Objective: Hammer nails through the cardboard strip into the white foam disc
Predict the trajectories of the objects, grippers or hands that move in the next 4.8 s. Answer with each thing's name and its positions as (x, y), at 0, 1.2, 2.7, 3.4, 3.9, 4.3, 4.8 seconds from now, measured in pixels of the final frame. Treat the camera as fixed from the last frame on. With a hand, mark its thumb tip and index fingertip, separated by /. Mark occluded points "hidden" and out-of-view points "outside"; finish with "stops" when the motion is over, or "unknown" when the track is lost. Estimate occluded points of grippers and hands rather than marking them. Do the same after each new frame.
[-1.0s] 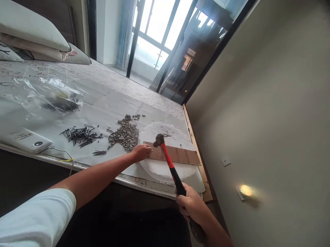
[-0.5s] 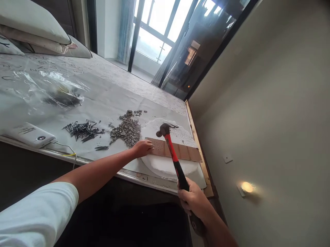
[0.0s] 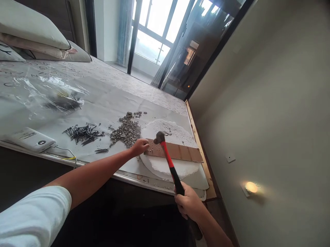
claw hammer with red and black handle: (174, 173) (180, 181) (186, 176) (183, 177) (181, 176) (177, 172) (180, 169)
right hand: (176, 199)/(177, 193) (179, 202)/(178, 198) (185, 196)/(184, 192) (183, 199)/(183, 194) (188, 206)/(186, 201) (184, 200)/(185, 195) (182, 198)/(182, 194)

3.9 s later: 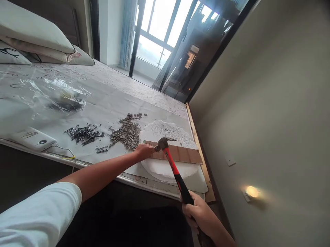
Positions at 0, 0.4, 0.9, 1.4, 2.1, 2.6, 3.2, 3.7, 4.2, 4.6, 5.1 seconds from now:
claw hammer with red and black handle: (177, 177) (174, 173) (177, 170) (177, 170) (175, 171) (174, 177) (177, 182) (179, 182) (183, 179) stops
thin metal nail: hidden hidden hidden hidden hidden hidden hidden (142, 140) (157, 145) stops
left hand: (155, 150)/(151, 153) (156, 150)/(150, 153) (156, 151)/(150, 154) (154, 152)/(149, 155) (149, 143)/(144, 145) (119, 138)/(118, 140) (105, 148)/(103, 148) (143, 138)/(139, 146) (159, 144)/(153, 150) stops
right hand: (183, 208)/(183, 202) (180, 201)/(181, 196) (178, 200)/(179, 195) (175, 199)/(177, 196) (176, 199)/(176, 195) (176, 207)/(176, 205) (178, 208)/(177, 205) (179, 207)/(178, 201) (183, 205)/(182, 200) stops

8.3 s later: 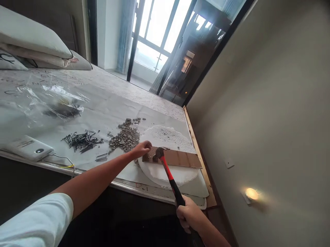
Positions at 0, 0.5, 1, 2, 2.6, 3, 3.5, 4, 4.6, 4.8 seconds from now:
claw hammer with red and black handle: (172, 183) (173, 185) (194, 183) (196, 184) (196, 183) (190, 179) (190, 173) (180, 179) (185, 176) (176, 181)
thin metal nail: hidden hidden (111, 148) (163, 153) (162, 153) (161, 155) (161, 156) (159, 158) hidden hidden
left hand: (148, 151)/(151, 148) (106, 148)/(107, 148) (114, 148)/(111, 148) (164, 152)/(158, 156) (163, 153)/(157, 155) (162, 155)/(156, 158) (162, 156)/(156, 158) (161, 157)/(157, 159) (155, 151)/(156, 151) (152, 144)/(152, 146)
right hand: (180, 214)/(178, 205) (176, 217)/(173, 210) (195, 217)/(193, 210) (198, 215)/(196, 209) (200, 214)/(198, 207) (198, 212)/(196, 206) (193, 206)/(192, 201) (191, 209)/(191, 204) (189, 208)/(188, 203) (183, 210)/(182, 204)

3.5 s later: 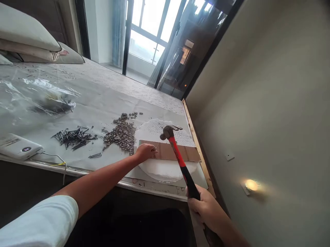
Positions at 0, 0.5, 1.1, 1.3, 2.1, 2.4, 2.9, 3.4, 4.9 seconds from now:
claw hammer with red and black handle: (184, 169) (173, 176) (179, 173) (170, 177) (182, 180) (184, 181) (186, 180) (187, 179) (184, 180)
thin metal nail: hidden hidden hidden hidden hidden (118, 140) (154, 144) (160, 147) (158, 151)
left hand: (157, 152)/(151, 155) (156, 153)/(151, 155) (149, 148)/(150, 147) (145, 140)/(146, 142) (105, 153)/(99, 154) (119, 141)/(116, 144) (155, 143)/(148, 150) (160, 146)/(154, 150) (159, 151)/(153, 154)
right hand: (187, 204)/(186, 199) (185, 207)/(185, 202) (183, 206)/(183, 201) (177, 208)/(176, 202) (182, 208)/(182, 206) (184, 207)/(184, 203) (187, 207)/(184, 201) stops

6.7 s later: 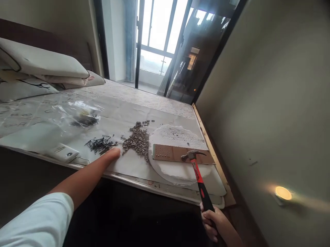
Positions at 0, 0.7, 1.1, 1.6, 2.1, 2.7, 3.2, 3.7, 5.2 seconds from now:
claw hammer with red and black handle: (201, 184) (202, 184) (203, 183) (203, 183) (204, 184) (202, 183) (206, 164) (191, 176) (191, 150)
thin metal nail: hidden (171, 145) (174, 150) (174, 151) (174, 152) (173, 153) hidden hidden hidden
left hand: (125, 152)/(121, 154) (172, 145)/(165, 151) (175, 149)/(169, 152) (174, 149)/(168, 153) (174, 151)/(168, 155) (174, 152)/(168, 156) (157, 149)/(155, 151) (158, 148)/(157, 151) (153, 156)/(155, 154)
right hand: (202, 214)/(202, 212) (206, 211)/(204, 206) (208, 212)/(205, 206) (210, 212)/(206, 206) (210, 212)/(207, 206) (208, 213)/(205, 206) (210, 198)/(209, 191) (196, 208)/(196, 202) (159, 155)/(159, 157)

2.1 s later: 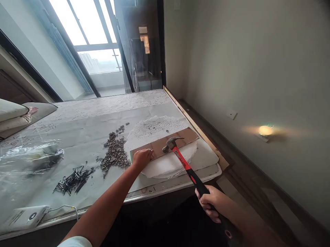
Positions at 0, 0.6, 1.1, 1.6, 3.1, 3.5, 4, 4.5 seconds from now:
claw hammer with red and black handle: (190, 172) (188, 173) (179, 155) (174, 173) (171, 139) stops
left hand: (153, 151)/(149, 158) (153, 153)/(149, 160) (132, 161)/(130, 164) (132, 159)/(133, 162) (132, 169)/(134, 165) (133, 170)/(136, 165) (133, 169)/(135, 161) (128, 161)/(133, 166)
right hand: (203, 202)/(199, 196) (200, 205)/(196, 197) (191, 197)/(188, 189) (186, 208)/(184, 201) (138, 164)/(140, 166) (138, 165)/(138, 166) (130, 157)/(131, 159) (140, 165)/(142, 167)

